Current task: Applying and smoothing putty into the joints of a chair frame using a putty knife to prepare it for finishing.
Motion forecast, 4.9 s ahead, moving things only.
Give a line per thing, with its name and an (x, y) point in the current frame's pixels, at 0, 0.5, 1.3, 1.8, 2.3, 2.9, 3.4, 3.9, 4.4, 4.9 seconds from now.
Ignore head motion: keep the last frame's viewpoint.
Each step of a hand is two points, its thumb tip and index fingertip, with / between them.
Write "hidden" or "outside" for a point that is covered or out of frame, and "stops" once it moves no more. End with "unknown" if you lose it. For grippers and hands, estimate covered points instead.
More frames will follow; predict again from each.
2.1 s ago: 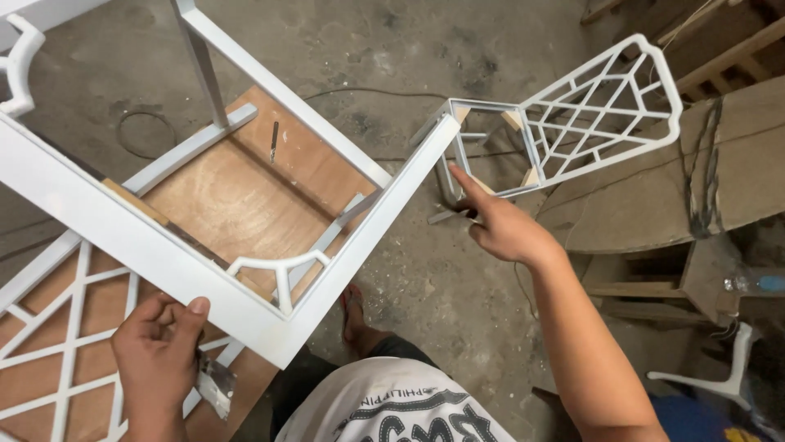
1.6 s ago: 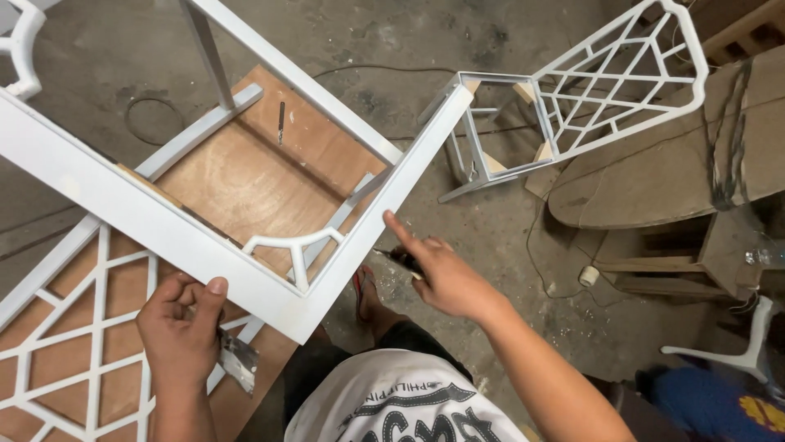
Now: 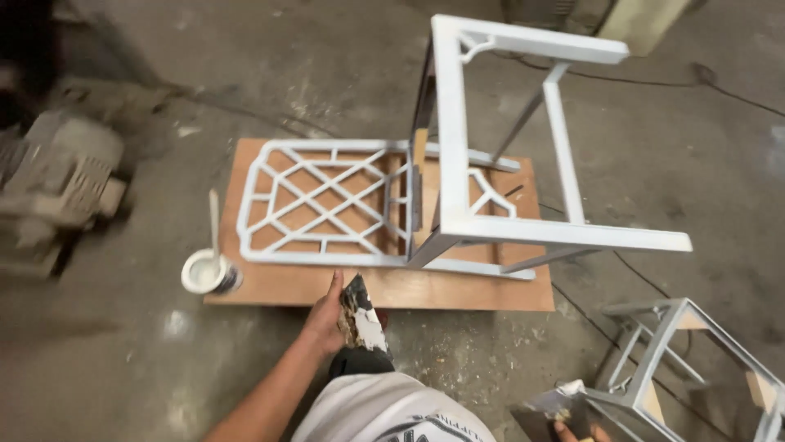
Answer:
putty-covered scraper with crusted handle: (361, 319) (316, 390) (232, 340) (171, 302) (182, 299) (226, 289) (213, 364) (214, 339) (260, 306) (298, 300)
steel scraper with flat wooden grip: hidden (504, 388) (285, 315) (219, 303) (210, 291) (225, 287) (319, 284) (402, 348) (441, 352) (516, 267)
left hand: (340, 268)/(361, 291) (278, 352)/(318, 358) (211, 351)/(228, 341) (149, 297)/(165, 314) (189, 310)/(193, 314) (225, 296)/(225, 298) (197, 371)/(187, 361) (229, 310)/(230, 329) (268, 272)/(280, 297) (308, 274)/(314, 290)

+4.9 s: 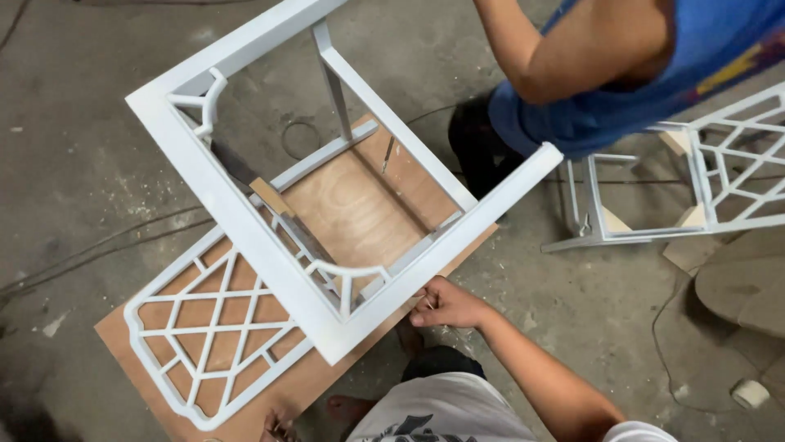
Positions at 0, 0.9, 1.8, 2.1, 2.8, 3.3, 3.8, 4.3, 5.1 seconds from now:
white lattice-back chair frame: (292, 243) (309, 260) (300, 250) (292, 244) (331, 234) (353, 290) (354, 277) (359, 272) (366, 278)
putty-covered scraper with crusted handle: (280, 431) (296, 410) (283, 402) (273, 396) outside outside outside outside outside
steel scraper with flat wooden grip: (423, 302) (463, 317) (421, 316) (409, 252) (342, 134) (307, 73) hidden hidden (545, 264)
left hand: (268, 399)/(287, 405) (274, 383)/(286, 391) (254, 388)/(269, 390) (238, 381)/(252, 389) (168, 434)/(185, 409) outside outside outside/(203, 435) outside
right hand: (410, 320)/(391, 289) (434, 285)/(410, 267) (402, 269)/(384, 262) (378, 187)/(369, 207) unknown

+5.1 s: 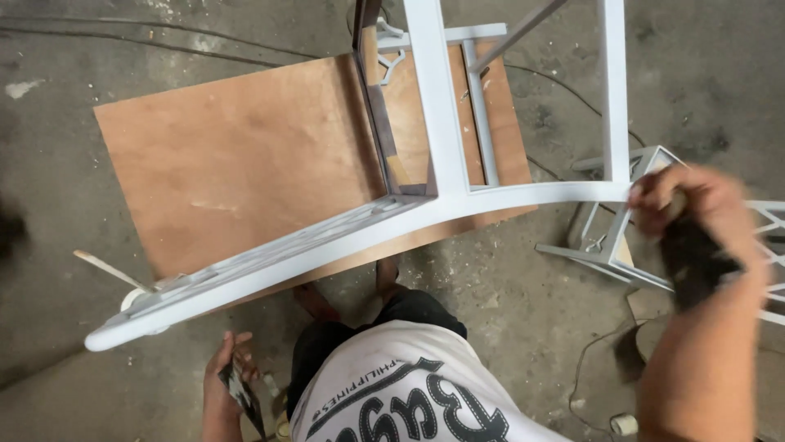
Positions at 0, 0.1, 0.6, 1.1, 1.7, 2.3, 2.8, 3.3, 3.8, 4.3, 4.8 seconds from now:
putty-covered scraper with crusted handle: (243, 393) (221, 397) (202, 378) hidden hidden (140, 334) (87, 394) (95, 410) (116, 394) (111, 399) outside
steel scraper with flat wooden grip: (697, 260) (583, 308) (468, 346) (488, 365) (463, 368) (324, 361) (196, 362) hidden hidden hidden (182, 337)
long wooden stirring stick: (113, 271) (113, 271) (113, 271) (113, 271) (113, 271) (100, 297) outside (12, 395) (61, 369) (35, 394) outside
left hand: (227, 332)/(249, 335) (208, 334)/(227, 343) (190, 338)/(213, 356) (289, 350)/(275, 348) (241, 336)/(231, 332) (128, 295)/(124, 266) (93, 352)/(89, 350) (86, 358)/(104, 349) (108, 351)/(124, 343) (90, 355)/(94, 346) outside/(26, 430)
right hand: (662, 210)/(649, 208) (596, 236)/(570, 258) (477, 340)/(478, 337) (495, 364)/(494, 358) (465, 371)/(472, 356) (323, 365)/(325, 357) (199, 364)/(174, 340) (173, 357)/(141, 335) (187, 354)/(151, 330) (181, 361)/(144, 331) (178, 340)/(180, 327)

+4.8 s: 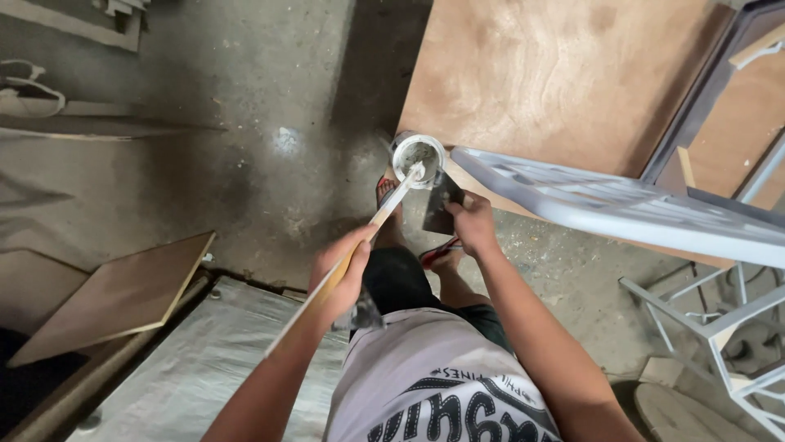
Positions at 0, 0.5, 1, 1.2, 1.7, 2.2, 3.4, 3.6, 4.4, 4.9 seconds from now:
putty-covered scraper with crusted handle: (363, 313) (402, 310) (383, 251) (368, 272) (529, 321) outside outside outside outside outside
steel scraper with flat wooden grip: (443, 204) (435, 208) (442, 213) (456, 231) (617, 387) outside outside outside outside outside
long wooden stirring stick: (343, 262) (393, 269) (370, 202) (367, 181) stops
left hand: (367, 243)/(378, 230) (408, 246)/(419, 232) (406, 189)/(397, 172) (380, 207)/(389, 226) (530, 307)/(524, 298) outside/(685, 438) outside outside outside outside
right hand: (443, 205)/(441, 192) (442, 206)/(443, 203) (444, 207)/(449, 202) (464, 235)/(474, 232) (609, 409)/(613, 402) outside outside outside outside outside

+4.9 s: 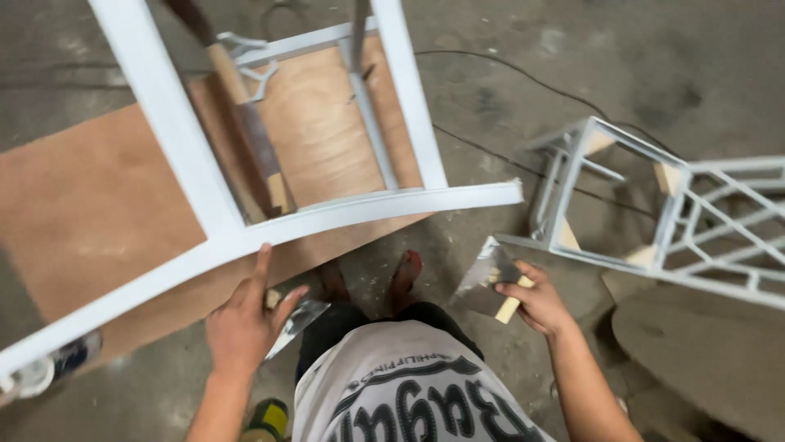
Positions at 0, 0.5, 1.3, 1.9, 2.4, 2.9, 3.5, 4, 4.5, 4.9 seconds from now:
putty-covered scraper with crusted handle: (292, 322) (263, 331) (205, 375) (182, 368) (187, 364) (174, 371) (128, 394) (129, 390) (124, 390) (115, 391)
steel scraper with flat wooden grip: (491, 282) (473, 307) (510, 243) (504, 215) (498, 246) (371, 280) (259, 257) (238, 263) (246, 254) (245, 251)
left hand: (306, 292)/(265, 248) (287, 308)/(263, 253) (205, 327)/(200, 325) (193, 321)/(168, 310) (197, 320)/(174, 313) (191, 326)/(182, 290) (170, 348)/(158, 270) (173, 350)/(164, 275) (163, 354)/(157, 279) (157, 357)/(156, 277)
right hand: (496, 287)/(502, 274) (476, 313)/(490, 313) (513, 269)/(508, 223) (520, 250)/(508, 196) (513, 281)/(499, 220) (386, 303)/(368, 260) (266, 282)/(243, 255) (250, 279)/(238, 258) (266, 276)/(246, 245) (259, 270)/(246, 240)

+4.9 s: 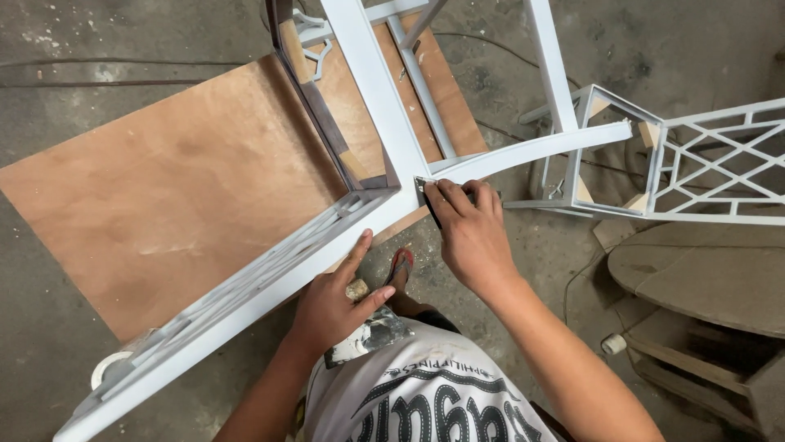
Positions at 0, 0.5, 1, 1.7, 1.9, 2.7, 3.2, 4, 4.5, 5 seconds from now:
putty-covered scraper with crusted handle: (365, 334) (367, 334) (368, 331) (400, 327) (478, 302) (472, 335) (455, 326) (443, 327) (428, 324) (466, 279)
steel scraper with flat wooden grip: (430, 200) (439, 204) (430, 210) (645, 194) (640, 131) (475, 134) (460, 130) (441, 143) (589, 21) outside
left hand: (397, 298)/(372, 228) (398, 296)/(374, 225) (397, 296)/(374, 227) (407, 284)/(377, 234) (469, 264)/(418, 222) (447, 296)/(403, 284) (433, 288)/(392, 280) (414, 290)/(381, 284) (402, 294)/(392, 286) (431, 250)/(444, 249)
right hand: (448, 216)/(431, 190) (466, 220)/(438, 191) (471, 239)/(433, 214) (660, 200)/(692, 207) (639, 153)/(669, 157) (476, 173)/(449, 174) (474, 124)/(468, 127) (448, 139)/(444, 139) (600, 25)/outside outside

